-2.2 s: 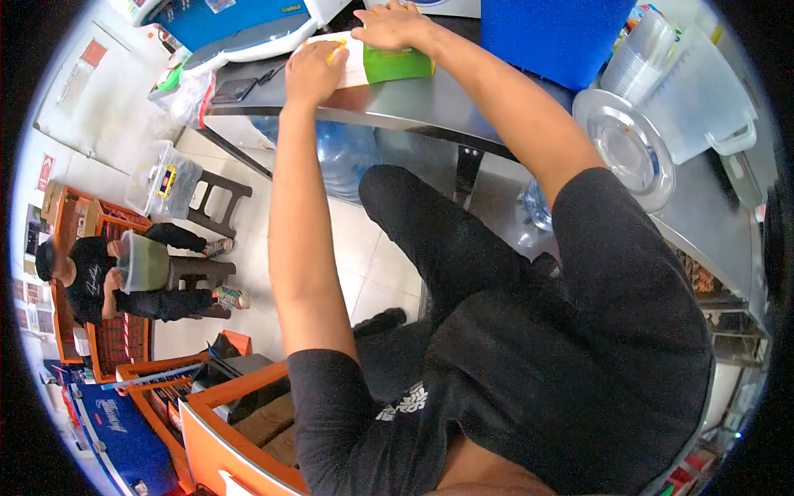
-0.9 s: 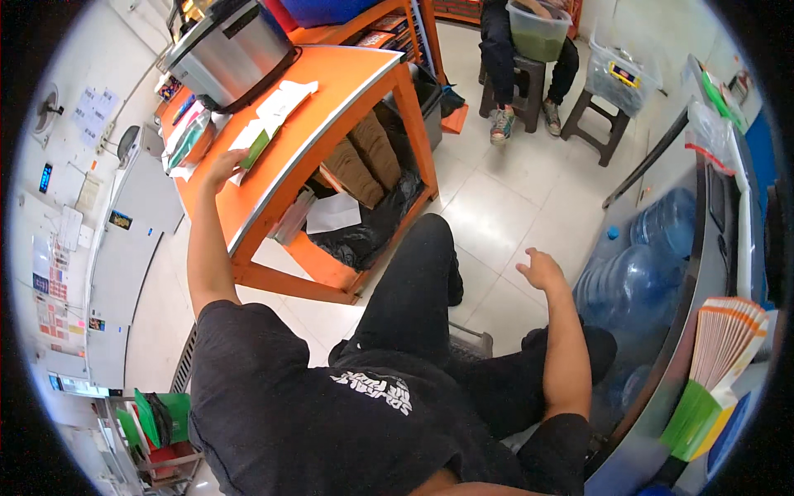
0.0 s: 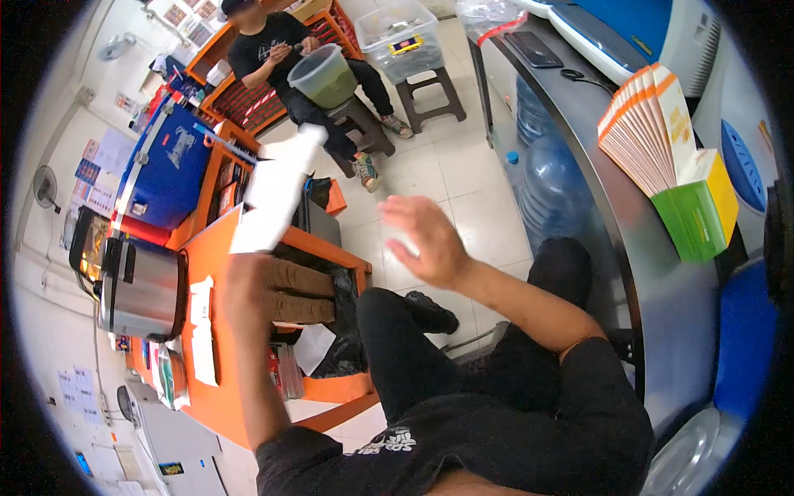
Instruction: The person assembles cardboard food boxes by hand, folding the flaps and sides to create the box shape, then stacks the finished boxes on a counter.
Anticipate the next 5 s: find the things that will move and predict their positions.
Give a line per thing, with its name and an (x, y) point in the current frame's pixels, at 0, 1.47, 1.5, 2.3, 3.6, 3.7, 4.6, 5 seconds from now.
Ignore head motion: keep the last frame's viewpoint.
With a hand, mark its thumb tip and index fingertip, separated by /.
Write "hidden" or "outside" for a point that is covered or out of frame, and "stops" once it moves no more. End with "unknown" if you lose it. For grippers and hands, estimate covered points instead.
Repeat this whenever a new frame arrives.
green, yellow and orange cardboard food box: (278, 188) (399, 250) (399, 250) (405, 268) (384, 225) (385, 225) (381, 224) (379, 220)
left hand: (257, 269)/(263, 259) (384, 232)/(381, 232) (384, 232)/(381, 232) (396, 252)/(393, 252) (397, 232)/(395, 226) (395, 233)/(395, 227) (389, 232)/(388, 228) (390, 231)/(386, 222)
right hand: (391, 235)/(387, 208) (407, 240)/(407, 231) (407, 241)/(408, 233) (404, 252)/(409, 241) (410, 226)/(408, 221) (409, 227)/(407, 223) (406, 231)/(403, 226) (400, 243)/(395, 227)

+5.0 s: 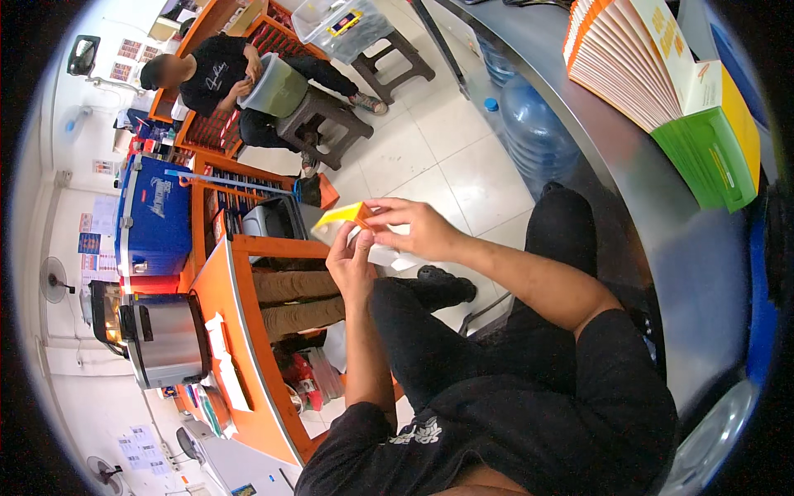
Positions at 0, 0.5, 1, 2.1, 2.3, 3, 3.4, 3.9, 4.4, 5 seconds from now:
green, yellow and orange cardboard food box: (351, 219) (365, 223) (371, 203) (376, 238) (379, 238) (374, 244) (339, 257) (339, 233) (344, 254) (350, 256)
left hand: (365, 227)/(361, 217) (348, 223)/(346, 214) (420, 229)/(399, 210) (371, 216)/(371, 211) (375, 218)/(374, 211) (328, 226)/(347, 211) (326, 246)/(339, 223) (350, 213)/(351, 204) (369, 228)/(359, 218) (363, 230)/(361, 214)
right hand: (377, 239)/(369, 222) (388, 246)/(398, 231) (390, 192)/(393, 193) (382, 213)/(386, 214) (382, 214)/(388, 215) (391, 207)/(373, 176) (379, 235)/(369, 202) (383, 219)/(383, 202) (381, 210)/(379, 203) (382, 220)/(380, 213)

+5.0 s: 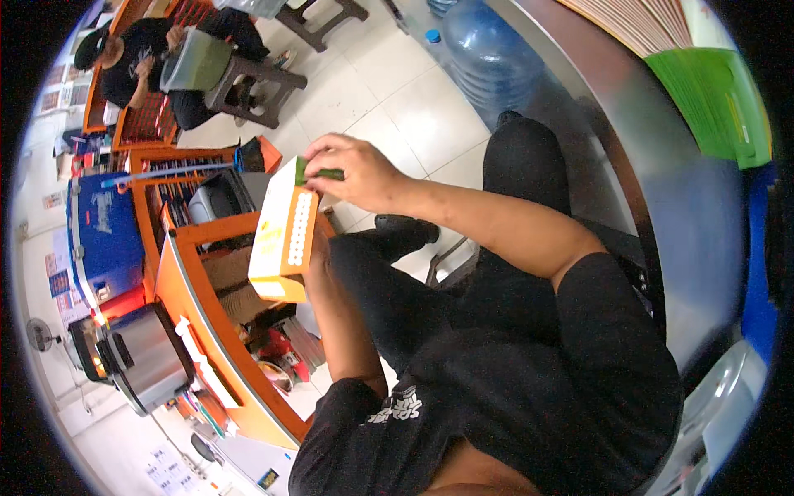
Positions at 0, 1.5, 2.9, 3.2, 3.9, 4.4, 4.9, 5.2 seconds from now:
green, yellow and orange cardboard food box: (288, 228) (294, 197) (320, 203) (333, 208) (390, 235) (332, 222) (334, 203) (328, 164)
left hand: (298, 195)/(293, 176) (279, 190)/(289, 176) (293, 186)/(296, 178) (311, 179)/(308, 168) (362, 236)/(354, 210) (300, 200)/(305, 208) (309, 190)/(314, 187) (314, 188)/(322, 187)
right hand: (314, 181)/(311, 173) (311, 195)/(308, 180) (311, 173)/(306, 167) (316, 176)/(310, 170) (338, 192)/(337, 189) (331, 214)/(328, 203) (331, 183)/(332, 180) (330, 186)/(330, 183)

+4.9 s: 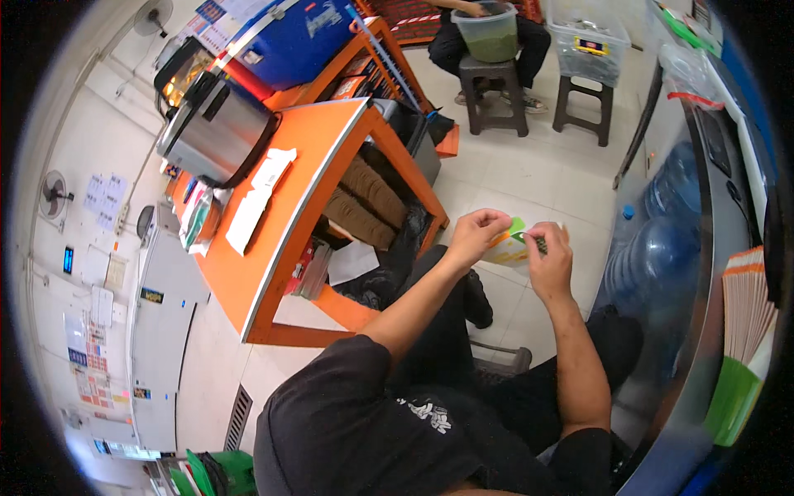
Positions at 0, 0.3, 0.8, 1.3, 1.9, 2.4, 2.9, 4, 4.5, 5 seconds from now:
green, yellow and orange cardboard food box: (512, 244) (541, 223) (537, 234) (505, 247) (502, 250) (523, 235) (524, 238) (514, 239) (467, 287) (467, 294)
left hand: (507, 217)/(508, 219) (516, 223)/(516, 226) (505, 229)/(505, 230) (499, 227)/(498, 230) (495, 229)/(494, 235) (498, 228)/(496, 231) (495, 227)/(496, 229) (496, 222)/(491, 231) (453, 281)/(465, 287) (450, 280)/(467, 287)
right hand: (530, 234)/(534, 234) (528, 235)/(533, 235) (517, 240)/(524, 234) (507, 242)/(512, 237) (505, 245)/(508, 239) (509, 241)/(514, 235) (508, 241)/(515, 234) (508, 243)/(512, 236) (472, 286)/(474, 278) (471, 289)/(469, 280)

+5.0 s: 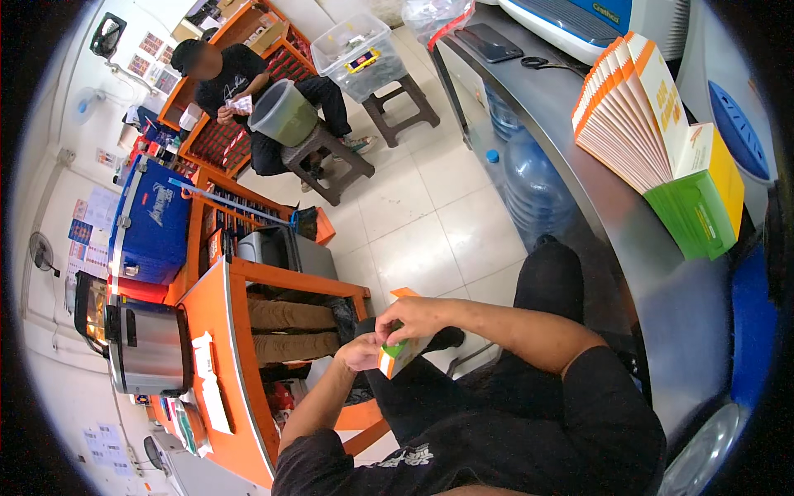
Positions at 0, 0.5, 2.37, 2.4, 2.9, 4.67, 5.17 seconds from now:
green, yellow and orange cardboard food box: (398, 346) (397, 346) (416, 307) (419, 307) (423, 302) (746, 129) (687, 137)
left hand: (379, 346)/(400, 338) (381, 339)/(401, 334) (358, 255)/(378, 256) (357, 254)/(379, 255) (369, 246)/(387, 253) unknown
right hand: (391, 344)/(386, 338) (390, 341)/(387, 334) (396, 235)/(402, 253) (397, 234)/(405, 254) (399, 230)/(414, 256) unknown

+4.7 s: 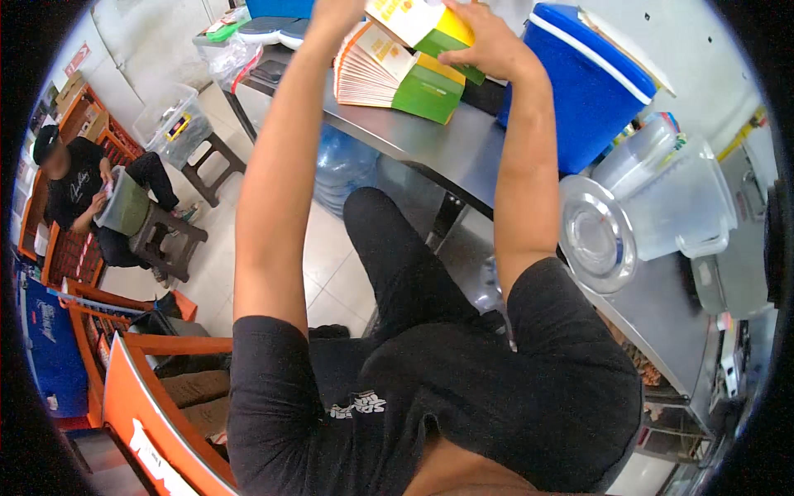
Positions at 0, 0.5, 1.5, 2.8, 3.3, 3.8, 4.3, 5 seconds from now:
green, yellow and orange cardboard food box: (428, 25) (412, 62) (386, 82) (400, 55) stops
flat cardboard food box blank: (155, 464) (155, 464) (155, 464) (161, 468) (167, 471) (157, 468) (165, 478) hidden
left hand: outside (369, 34)/(340, 26) (380, 64)/(371, 52) (183, 481)/(189, 490) (163, 485)/(173, 480) outside (161, 488)/(167, 494) unknown
right hand: (443, 50)/outside (406, 67)/(419, 31) (403, 64)/(416, 45) (264, 249)/(266, 243) (258, 251)/(258, 244) (262, 259)/(261, 251) stops

